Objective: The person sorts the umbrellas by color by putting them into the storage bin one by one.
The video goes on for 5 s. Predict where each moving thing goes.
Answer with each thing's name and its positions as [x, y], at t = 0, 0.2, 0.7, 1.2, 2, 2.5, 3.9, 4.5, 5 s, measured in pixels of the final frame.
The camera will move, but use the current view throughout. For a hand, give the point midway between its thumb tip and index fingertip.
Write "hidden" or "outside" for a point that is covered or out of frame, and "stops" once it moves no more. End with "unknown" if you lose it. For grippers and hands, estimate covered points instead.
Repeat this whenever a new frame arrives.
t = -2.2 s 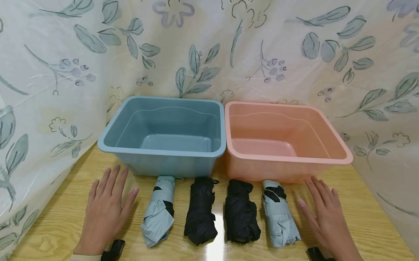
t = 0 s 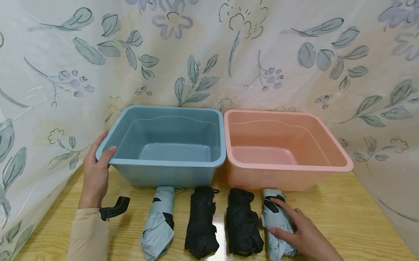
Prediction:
light blue folded umbrella: [278, 223] [279, 223] [294, 224] [288, 217] [178, 131] [142, 126] [135, 153] [140, 151] [140, 151]
right hand: [272, 212] [273, 211] [293, 209] [289, 200] [173, 115] [141, 112] [126, 141] [130, 136] [143, 134]

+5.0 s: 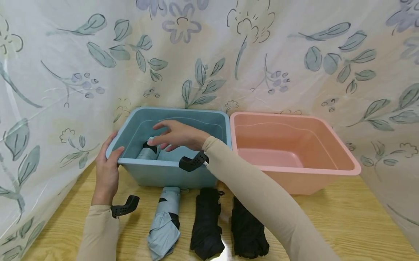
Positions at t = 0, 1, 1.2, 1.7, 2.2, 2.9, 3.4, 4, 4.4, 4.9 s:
black folded umbrella: [247, 229] [247, 229] [247, 229] [247, 229] [250, 222] [246, 228] [246, 227] [248, 220] [253, 215] [274, 211]
right hand: [151, 135] [226, 176] [239, 189] [253, 204] [243, 212] [236, 216] [235, 217] [237, 214] [245, 211] [265, 203]

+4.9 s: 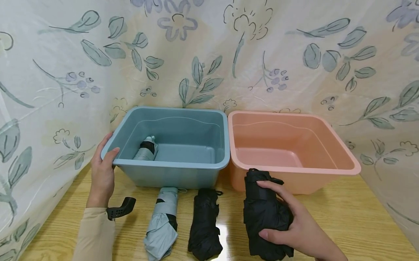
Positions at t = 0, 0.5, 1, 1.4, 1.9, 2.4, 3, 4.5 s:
black folded umbrella: [266, 215] [276, 169] [269, 127] [255, 133] [247, 144] [246, 147] [246, 148] [241, 152]
right hand: [262, 204] [272, 159] [261, 116] [247, 122] [237, 133] [236, 139] [235, 141] [236, 130]

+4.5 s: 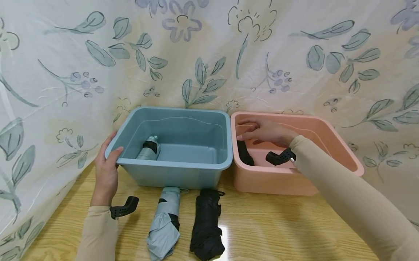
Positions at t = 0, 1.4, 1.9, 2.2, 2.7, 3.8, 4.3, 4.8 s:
black folded umbrella: [207, 225] [207, 225] [207, 225] [206, 225] [201, 224] [201, 218] [211, 216] [246, 194]
right hand: [239, 131] [234, 192] [212, 207] [204, 213] [193, 212] [201, 203] [205, 198] [237, 171]

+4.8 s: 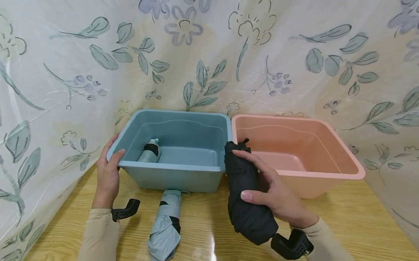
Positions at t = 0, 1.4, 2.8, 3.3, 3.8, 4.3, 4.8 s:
black folded umbrella: [247, 194] [267, 138] [261, 154] stops
right hand: [238, 171] [258, 128] [255, 152] [254, 149] [252, 142] [258, 137] [254, 158]

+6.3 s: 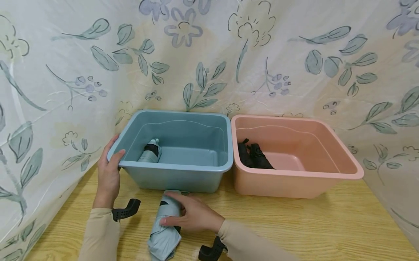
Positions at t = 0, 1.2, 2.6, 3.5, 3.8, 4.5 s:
light blue folded umbrella: [166, 225] [166, 226] [187, 210] [171, 132] [165, 135] [166, 145]
right hand: [164, 207] [160, 216] [180, 195] [167, 115] [162, 118] [159, 135]

